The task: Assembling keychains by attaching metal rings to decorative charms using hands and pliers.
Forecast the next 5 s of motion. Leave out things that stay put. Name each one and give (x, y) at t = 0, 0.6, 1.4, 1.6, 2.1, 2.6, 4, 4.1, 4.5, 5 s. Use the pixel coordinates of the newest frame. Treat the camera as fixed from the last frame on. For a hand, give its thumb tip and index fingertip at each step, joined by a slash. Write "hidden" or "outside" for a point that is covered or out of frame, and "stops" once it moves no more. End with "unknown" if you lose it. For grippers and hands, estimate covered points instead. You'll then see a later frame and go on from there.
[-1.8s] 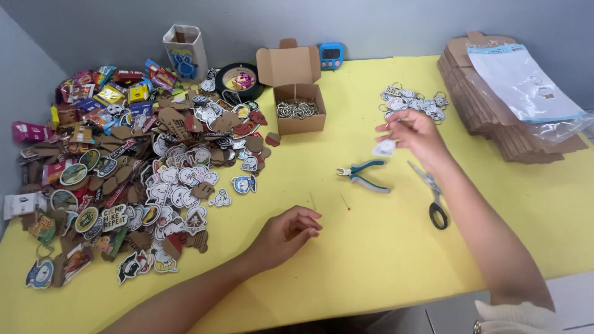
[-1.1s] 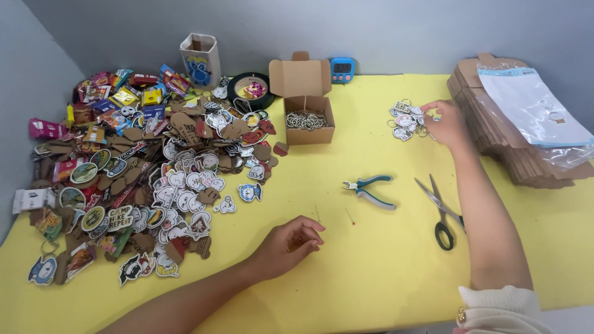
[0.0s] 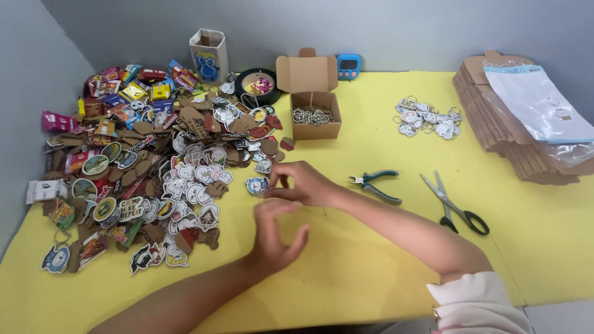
white cartoon charm with cardboard back: (263, 199) (308, 200) (305, 203) (304, 202) (308, 204) stops
thin metal needle: (325, 210) (325, 210) (322, 203) (322, 201) (320, 196) hidden hidden hidden hidden hidden
left hand: (308, 227)/(298, 213) (305, 207)/(299, 209) (303, 207)/(309, 200) (302, 207)/(310, 197) (305, 210)/(311, 200) (311, 213)/(307, 210) (307, 215)/(299, 215) stops
right hand: (264, 197)/(270, 190) (330, 203)/(327, 193) (328, 202)/(316, 198) (327, 201)/(314, 199) (333, 197)/(323, 193) (320, 210)/(328, 209) (321, 212)/(332, 220) (322, 211)/(332, 220) (321, 212)/(330, 221) (314, 210)/(327, 220)

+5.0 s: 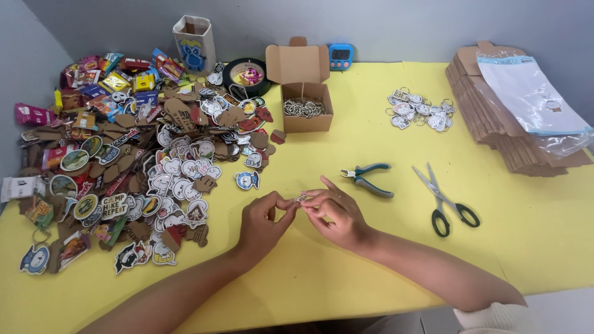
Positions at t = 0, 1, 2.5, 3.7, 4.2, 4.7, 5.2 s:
left hand: (295, 207)/(287, 211) (295, 210)/(290, 211) (290, 208)/(300, 190) (294, 211)/(304, 198) (297, 214)/(307, 202) stops
right hand: (303, 207)/(316, 217) (298, 205)/(311, 215) (304, 204)/(312, 215) (302, 207)/(305, 208) (306, 203)/(305, 206) (305, 210)/(308, 211) (304, 212)/(307, 212)

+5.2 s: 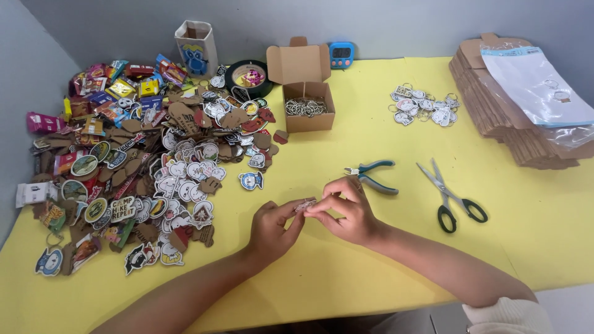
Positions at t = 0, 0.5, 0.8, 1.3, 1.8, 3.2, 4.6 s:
white cartoon charm with cardboard back: (305, 205) (304, 208) (306, 207) (292, 190) (302, 198) (298, 191) (305, 202)
left hand: (302, 212)/(313, 201) (303, 213)/(312, 203) (303, 213)/(312, 201) (292, 197)/(302, 191) (303, 206)/(301, 202) (293, 194)/(295, 192) (303, 208)/(301, 208)
right hand: (307, 210)/(311, 211) (310, 208)/(313, 208) (310, 212)/(314, 211) (323, 234)/(328, 234) (313, 194)/(309, 189) (309, 218)/(312, 219) (313, 200)/(318, 211)

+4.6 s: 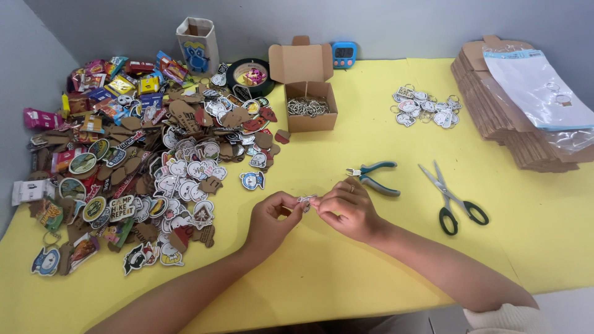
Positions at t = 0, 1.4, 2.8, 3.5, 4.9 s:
white cartoon charm with cardboard back: (306, 202) (296, 187) (306, 196) (308, 199) (311, 203)
left hand: (304, 209)/(302, 209) (290, 191)/(291, 192) (305, 202)/(301, 202) (307, 205)/(301, 206) (309, 212)/(305, 210)
right hand: (315, 201)/(320, 212) (322, 197)/(321, 199) (321, 202)/(317, 206) (316, 199)/(314, 204) (313, 205)/(319, 217)

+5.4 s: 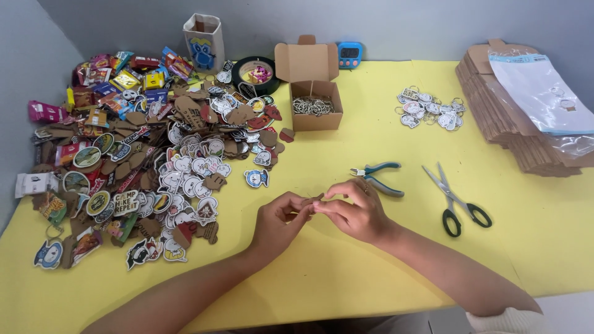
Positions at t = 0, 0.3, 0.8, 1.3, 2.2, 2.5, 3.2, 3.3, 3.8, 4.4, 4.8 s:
left hand: (313, 209)/(307, 210) (312, 210)/(306, 211) (313, 209)/(306, 212) (314, 209)/(307, 212) (312, 208)/(304, 213) (310, 202)/(302, 205) (299, 195)/(306, 184) (310, 207)/(318, 207) (307, 200)/(314, 207) stops
right hand: (318, 204)/(316, 204) (317, 203)/(314, 203) (319, 204)/(318, 206) (318, 205)/(318, 205) (317, 204)/(315, 206) (319, 204)/(318, 205) (328, 205)/(327, 207) (320, 209)/(321, 210) (328, 197)/(328, 197) stops

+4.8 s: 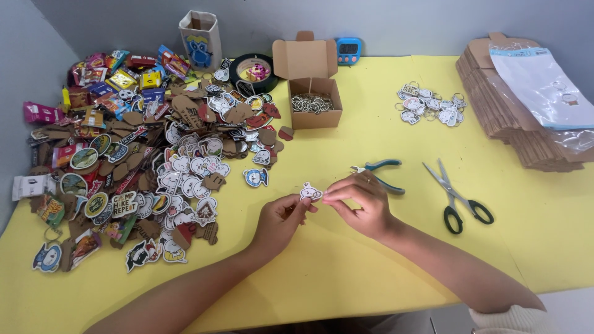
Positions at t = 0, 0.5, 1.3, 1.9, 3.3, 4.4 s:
white cartoon charm with cardboard back: (310, 193) (312, 198) (301, 187) (301, 187) (291, 212) hidden
left hand: (306, 202)/(314, 207) (312, 209)/(314, 216) (298, 195)/(305, 203) (299, 196)/(308, 201) (313, 246)/(332, 255) (302, 208)/(302, 186)
right hand: (325, 197)/(324, 198) (322, 196)/(324, 198) (332, 204)/(335, 203) (322, 197)/(322, 187) (318, 101)/(311, 110) (329, 99)/(330, 98)

